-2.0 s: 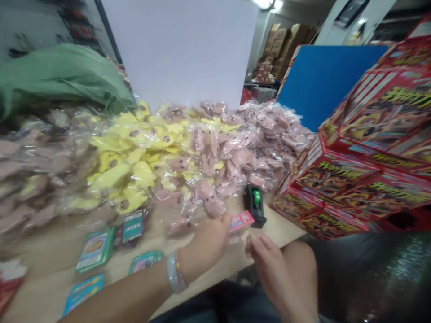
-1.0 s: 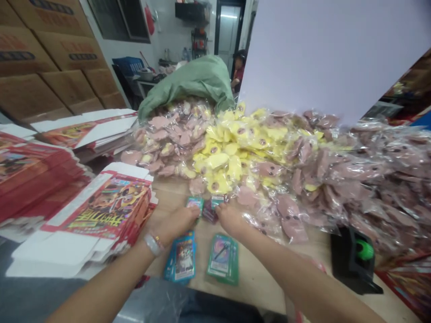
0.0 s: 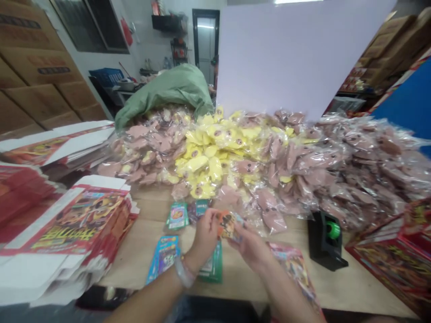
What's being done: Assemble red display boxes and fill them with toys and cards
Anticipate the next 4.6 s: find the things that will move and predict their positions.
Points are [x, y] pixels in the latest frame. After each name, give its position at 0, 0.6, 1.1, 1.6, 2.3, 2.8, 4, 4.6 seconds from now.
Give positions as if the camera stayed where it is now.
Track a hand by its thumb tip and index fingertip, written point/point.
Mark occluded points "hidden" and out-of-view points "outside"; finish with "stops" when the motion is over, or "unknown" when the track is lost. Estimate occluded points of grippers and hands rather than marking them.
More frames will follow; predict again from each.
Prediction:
small red toy box: [294, 270] [294, 270] [294, 270] [317, 311] [298, 268] outside outside [339, 273]
small bunch of trading cards: [228, 224] [246, 177] [336, 261] outside hidden hidden hidden hidden
bagged pink toy: [229, 198] [238, 194] [325, 258] outside hidden hidden hidden hidden
left hand: [214, 212]/[219, 214] [234, 207]/[239, 198] [328, 259]/[329, 255] [291, 316]/[340, 317] [325, 312]/[316, 253] outside/[328, 307] outside/[283, 273] [322, 273]/[330, 253]
right hand: [237, 223]/[233, 222] [249, 178]/[248, 180] [351, 263]/[342, 246] outside [358, 289]/[341, 268] outside/[372, 314] outside/[301, 308] [350, 252]/[345, 252]

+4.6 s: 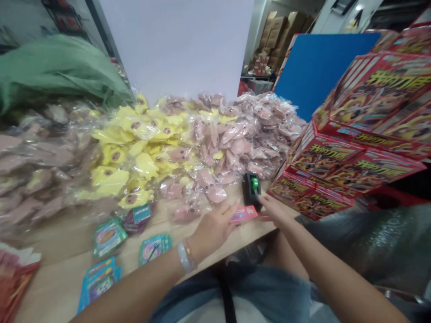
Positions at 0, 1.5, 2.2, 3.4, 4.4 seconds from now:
small red toy box: [242, 214] outside [372, 80] hidden hidden
left hand: [233, 220]/[238, 203] [348, 139]/[354, 115] [350, 143]/[354, 121] [207, 218]/[204, 190] [188, 174]/[185, 172]
right hand: [261, 196]/[260, 196] outside [366, 82]/[393, 52] [229, 206]/[219, 189] [194, 197]/[195, 187]

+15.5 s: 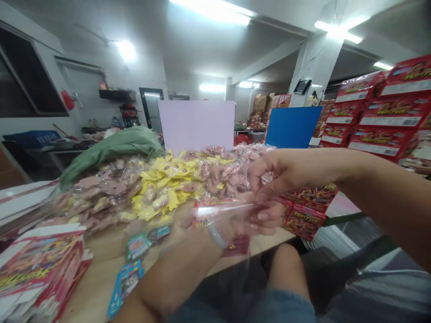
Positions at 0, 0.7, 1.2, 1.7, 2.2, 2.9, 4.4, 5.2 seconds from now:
clear plastic bag: [226, 229] [231, 229] [214, 224] [229, 216] [227, 197] [219, 207] [218, 199] [218, 200]
left hand: [276, 191]/[262, 209] [265, 207]/[278, 217] [243, 211]/[260, 212] [210, 315]/[209, 302] [232, 318]/[235, 293] [211, 214]/[213, 216] [199, 199]/[196, 204] [200, 199]/[196, 204]
right hand: [260, 194]/[249, 192] [243, 212]/[243, 208] [232, 182]/[241, 183] [246, 184]/[246, 183] [241, 190]/[239, 191] [235, 206]/[236, 209] [235, 193]/[240, 199] [235, 195]/[241, 201]

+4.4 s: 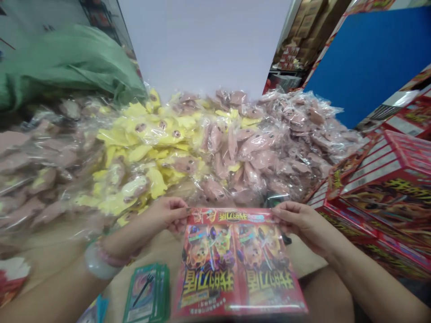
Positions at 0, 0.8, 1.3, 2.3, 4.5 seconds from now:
red display pack of toy boxes: [237, 264] [233, 252] [234, 252] [239, 258] [224, 309]
clear plastic bag: [232, 215] [233, 214] [234, 214] [232, 212] [217, 205]
left hand: [195, 211]/[188, 216] [197, 213]/[189, 217] [195, 213]/[186, 218] [196, 214]/[185, 215] [180, 211]/[184, 210]
right hand: [272, 210]/[278, 219] [268, 209]/[277, 219] [267, 209]/[277, 219] [268, 208]/[277, 200] [252, 188]/[251, 199]

